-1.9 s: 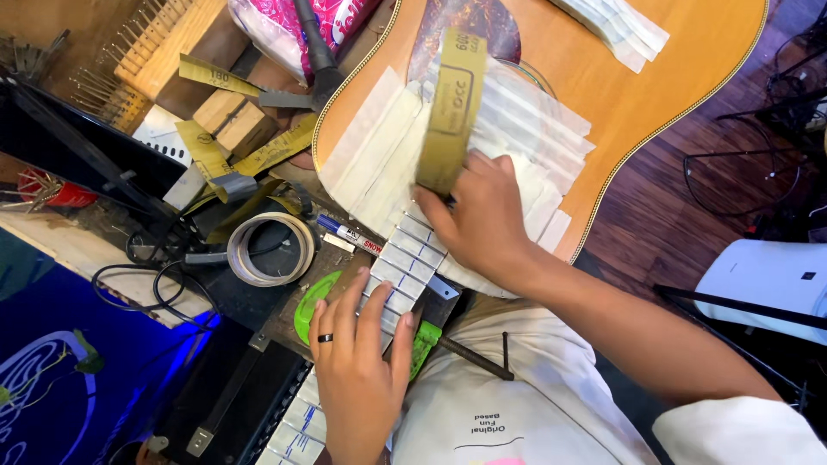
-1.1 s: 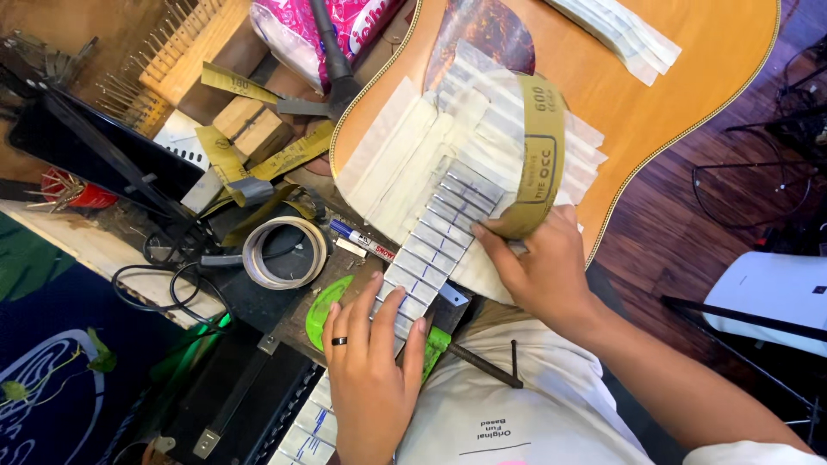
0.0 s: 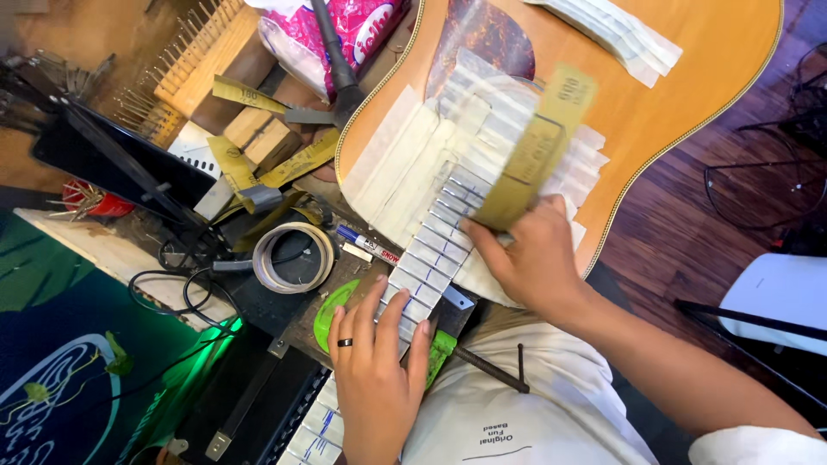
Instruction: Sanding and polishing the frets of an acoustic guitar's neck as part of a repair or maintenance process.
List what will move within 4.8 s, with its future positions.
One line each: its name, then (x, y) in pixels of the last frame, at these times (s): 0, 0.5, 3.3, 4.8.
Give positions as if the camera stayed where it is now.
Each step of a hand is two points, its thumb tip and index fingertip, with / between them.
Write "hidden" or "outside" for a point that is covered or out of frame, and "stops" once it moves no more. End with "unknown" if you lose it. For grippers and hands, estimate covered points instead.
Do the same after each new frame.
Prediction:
600-grit sandpaper strip: (535, 151) (528, 149) (532, 158) (567, 171)
right hand: (469, 224)/(485, 238) (464, 221)/(475, 228) (468, 225)/(490, 234) (492, 237)/(498, 229)

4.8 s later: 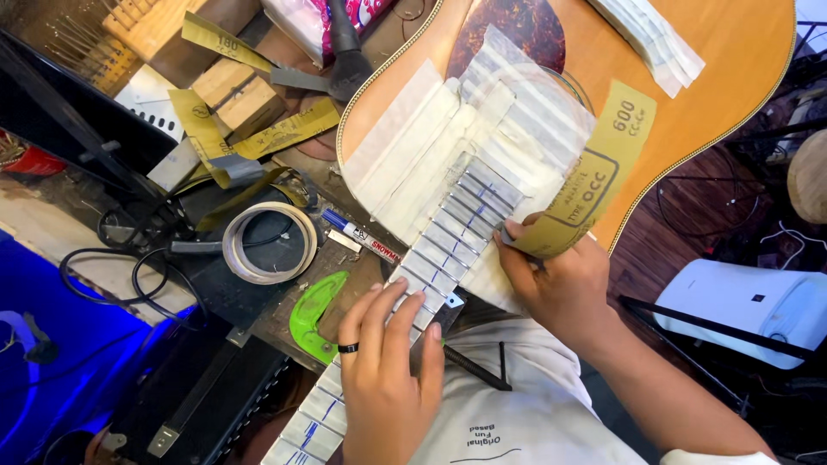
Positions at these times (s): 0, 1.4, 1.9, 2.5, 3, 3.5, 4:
600-grit sandpaper strip: (594, 174) (487, 120) (450, 100) (427, 122) (432, 106) (435, 107) (449, 104)
left hand: (432, 327)/(421, 298) (437, 329)/(428, 300) (440, 328)/(432, 301) (445, 329)/(436, 301) (448, 328)/(438, 301) (450, 332)/(439, 303) (451, 339)/(441, 308)
right hand: (504, 236)/(512, 229) (466, 219)/(475, 212) (458, 211)/(469, 208) (457, 213)/(469, 208) (455, 202)/(468, 204) (455, 208)/(468, 205) (457, 213)/(471, 208)

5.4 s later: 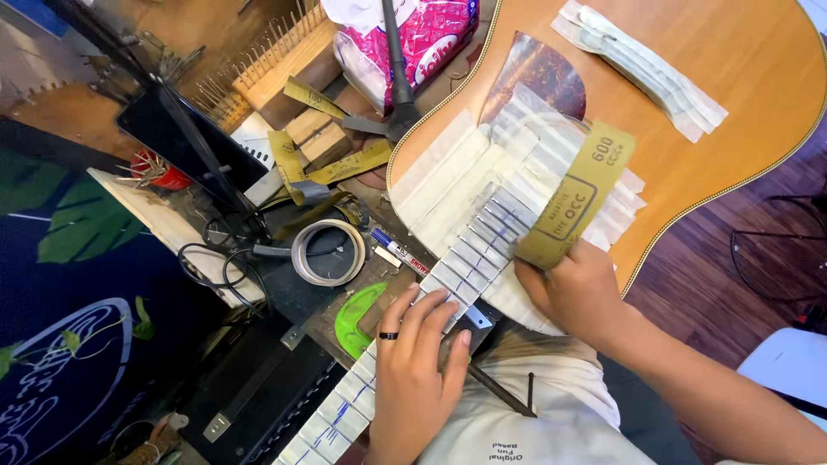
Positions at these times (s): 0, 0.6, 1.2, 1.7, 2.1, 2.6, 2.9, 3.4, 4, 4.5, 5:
600-grit sandpaper strip: (579, 196) (538, 183) (495, 143) (615, 222) (590, 207) (583, 205) (513, 160) (574, 253) (629, 237) (606, 204) (548, 165)
left hand: (462, 334)/(458, 310) (464, 332)/(458, 306) (464, 332)/(458, 307) (465, 331)/(457, 306) (464, 330)/(459, 305) (461, 331)/(457, 308) (455, 332)/(450, 308) (452, 327)/(444, 306) (463, 316)/(457, 297) (465, 319)/(461, 300) (460, 323)/(458, 303)
right hand: (519, 259)/(523, 251) (498, 244)/(503, 239) (489, 228)/(492, 223) (535, 262)/(536, 252) (516, 257)/(521, 250) (516, 258)/(522, 251) (487, 226)/(506, 235) (504, 302)/(505, 291) (542, 281)/(544, 271) (530, 249)/(535, 238) (517, 236)/(514, 230)

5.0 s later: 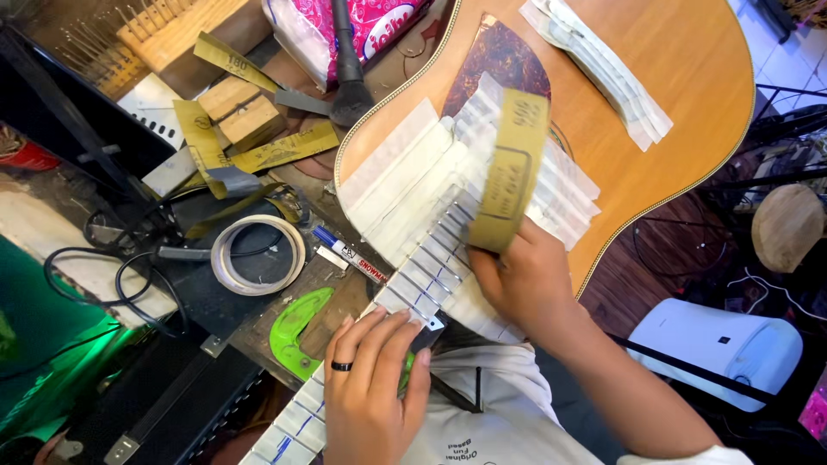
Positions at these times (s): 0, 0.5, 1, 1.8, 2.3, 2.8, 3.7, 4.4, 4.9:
600-grit sandpaper strip: (510, 171) (572, 284) (540, 290) (530, 359) (582, 416) outside outside outside (567, 446)
left hand: (420, 350)/(418, 326) (425, 355)/(419, 330) (434, 361)/(425, 345) (451, 397)/(433, 372) (481, 431)/(463, 402) (472, 454)/(464, 436) outside/(498, 464) outside (484, 452)/(449, 424)
right hand: (476, 245)/(473, 238) (476, 334)/(477, 324) (468, 360)/(465, 345) (470, 422)/(464, 383) (479, 455)/(486, 430) outside outside outside outside/(497, 424)

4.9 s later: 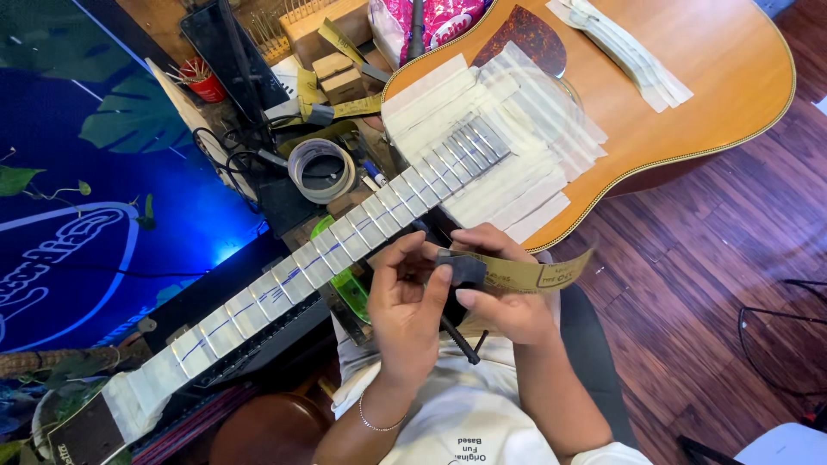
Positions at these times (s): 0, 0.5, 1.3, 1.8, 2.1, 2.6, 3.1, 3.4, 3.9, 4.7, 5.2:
600-grit sandpaper strip: (521, 275) (549, 271) (520, 248) (553, 251) (547, 239) (502, 246) (586, 281) (594, 279) (605, 212) (488, 211) (479, 209)
left hand: (445, 270)/(420, 240) (453, 266)/(451, 248) (475, 285)/(448, 238) (477, 283)/(471, 258) (469, 286)/(477, 276) (448, 285)/(448, 265) (457, 275)/(461, 260) (470, 265)/(464, 246) (493, 232)/(467, 202) (433, 175)/(421, 149) (432, 166)/(429, 150)
right hand: (458, 292)/(458, 239) (463, 251)/(462, 254) (466, 250)/(470, 261) (476, 252)/(480, 268) (493, 241)/(503, 254) (460, 295)/(451, 263) (467, 270)/(464, 264) (479, 252)/(471, 249) (507, 213)/(504, 200) (476, 167)/(482, 153) (476, 172)/(482, 162)

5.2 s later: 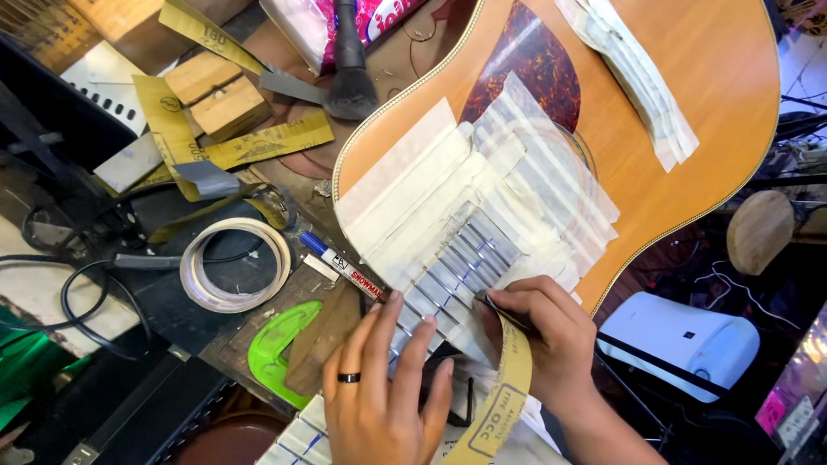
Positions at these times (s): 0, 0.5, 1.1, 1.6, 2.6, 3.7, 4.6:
600-grit sandpaper strip: (505, 387) (419, 352) (458, 358) (442, 360) (427, 357) (443, 358) (403, 341)
left hand: (446, 357)/(431, 320) (418, 352)/(417, 317) (418, 393)/(418, 322) (421, 379)/(417, 326) (439, 363)/(408, 318) (441, 372)/(427, 337) (444, 363)/(410, 314)
right hand: (482, 306)/(492, 298) (442, 271)/(448, 266) (441, 286)/(459, 281) (444, 285)/(457, 285) (456, 280)/(462, 284) (455, 288)/(471, 290) (449, 277)/(460, 285)

